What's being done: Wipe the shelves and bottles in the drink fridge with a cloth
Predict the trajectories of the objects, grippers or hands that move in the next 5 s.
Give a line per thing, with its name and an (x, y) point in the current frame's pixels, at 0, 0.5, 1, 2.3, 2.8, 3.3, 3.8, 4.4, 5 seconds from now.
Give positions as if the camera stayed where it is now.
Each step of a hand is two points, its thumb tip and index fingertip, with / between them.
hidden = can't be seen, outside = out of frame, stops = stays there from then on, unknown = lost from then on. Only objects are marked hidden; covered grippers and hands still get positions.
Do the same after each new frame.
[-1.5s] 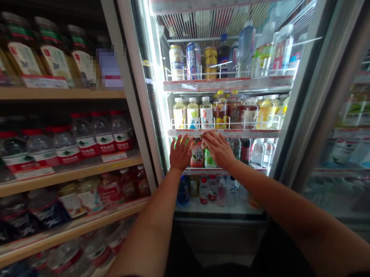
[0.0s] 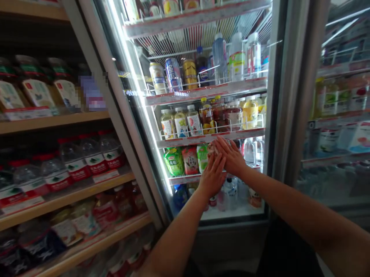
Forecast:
crumpled patterned cloth: (216, 149) (221, 149) (225, 149) (210, 150) (208, 139) (209, 133) (214, 122) (219, 124) (216, 119)
left hand: (224, 174)/(225, 158) (221, 165)/(225, 153) (231, 168)/(232, 154) (213, 164)/(215, 149) (211, 152)/(214, 139) (213, 149)/(214, 134) (212, 137)/(220, 122) (215, 137)/(226, 125) (213, 136)/(224, 123)
right hand: (218, 155)/(216, 140) (238, 148)/(242, 133) (238, 153)/(242, 139) (237, 129)/(241, 111) (241, 134)/(242, 117) (241, 136)/(242, 120) stops

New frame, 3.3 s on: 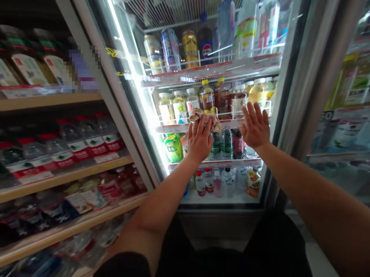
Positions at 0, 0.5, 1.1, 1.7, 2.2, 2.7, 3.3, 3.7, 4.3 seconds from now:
crumpled patterned cloth: (205, 120) (211, 107) (217, 110) (213, 105) (204, 114) (203, 126) (219, 139) (220, 142) (212, 137)
left hand: (209, 137)/(211, 121) (208, 124)/(218, 108) (212, 125)/(225, 111) (210, 123)/(223, 109) (200, 130)/(211, 115) (200, 139)/(210, 127) (214, 149)/(226, 143) (215, 154)/(228, 147) (209, 150)/(221, 141)

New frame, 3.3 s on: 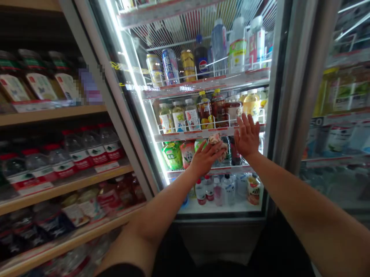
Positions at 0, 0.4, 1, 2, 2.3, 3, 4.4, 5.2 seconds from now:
crumpled patterned cloth: (217, 145) (218, 148) (211, 143) (209, 126) (212, 122) (224, 121) (217, 144) (224, 151)
left hand: (213, 156)/(224, 149) (214, 160)/(226, 153) (208, 156)/(219, 147) (210, 140)/(217, 128) (211, 135)/(219, 123) (220, 135)/(230, 122) (214, 156)/(224, 147) (221, 163)/(230, 155)

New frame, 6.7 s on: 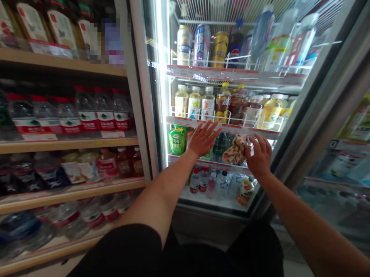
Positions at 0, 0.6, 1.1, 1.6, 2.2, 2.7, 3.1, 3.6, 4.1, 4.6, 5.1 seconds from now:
crumpled patterned cloth: (236, 151) (228, 154) (223, 157) (223, 152) (229, 146) (227, 152) (226, 154) (229, 148) (229, 150) (228, 151) (220, 151)
left hand: (212, 139)/(221, 128) (213, 138)/(222, 128) (213, 139)/(222, 128) (213, 138)/(222, 128) (213, 139)/(221, 129) (213, 139)/(222, 129) (213, 139)/(221, 129) (213, 139)/(222, 129) (212, 140)/(220, 130) (207, 128)/(215, 115) (208, 128)/(215, 114)
right hand: (245, 147)/(249, 137) (237, 154)/(232, 150) (226, 158)/(227, 154) (231, 151)/(227, 143) (238, 145)/(231, 139) (234, 151)/(228, 147) (233, 156)/(227, 149) (235, 149)/(230, 142) (235, 151)/(230, 145) (234, 152)/(228, 145) (226, 153)/(220, 147)

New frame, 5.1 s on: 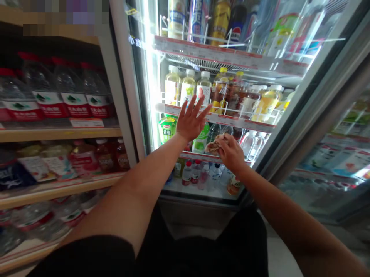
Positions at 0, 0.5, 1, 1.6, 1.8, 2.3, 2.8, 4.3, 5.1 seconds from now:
crumpled patterned cloth: (216, 145) (213, 141) (212, 141) (213, 140) (213, 140) (213, 141) (214, 140) (219, 133) (218, 135)
right hand: (221, 147)/(215, 140) (221, 141)/(213, 135) (220, 142)/(211, 136) (220, 142)/(212, 136) (220, 143)/(213, 136) (221, 142)/(213, 136) (221, 142)/(214, 136) (229, 134)/(221, 127) (226, 135)/(219, 129)

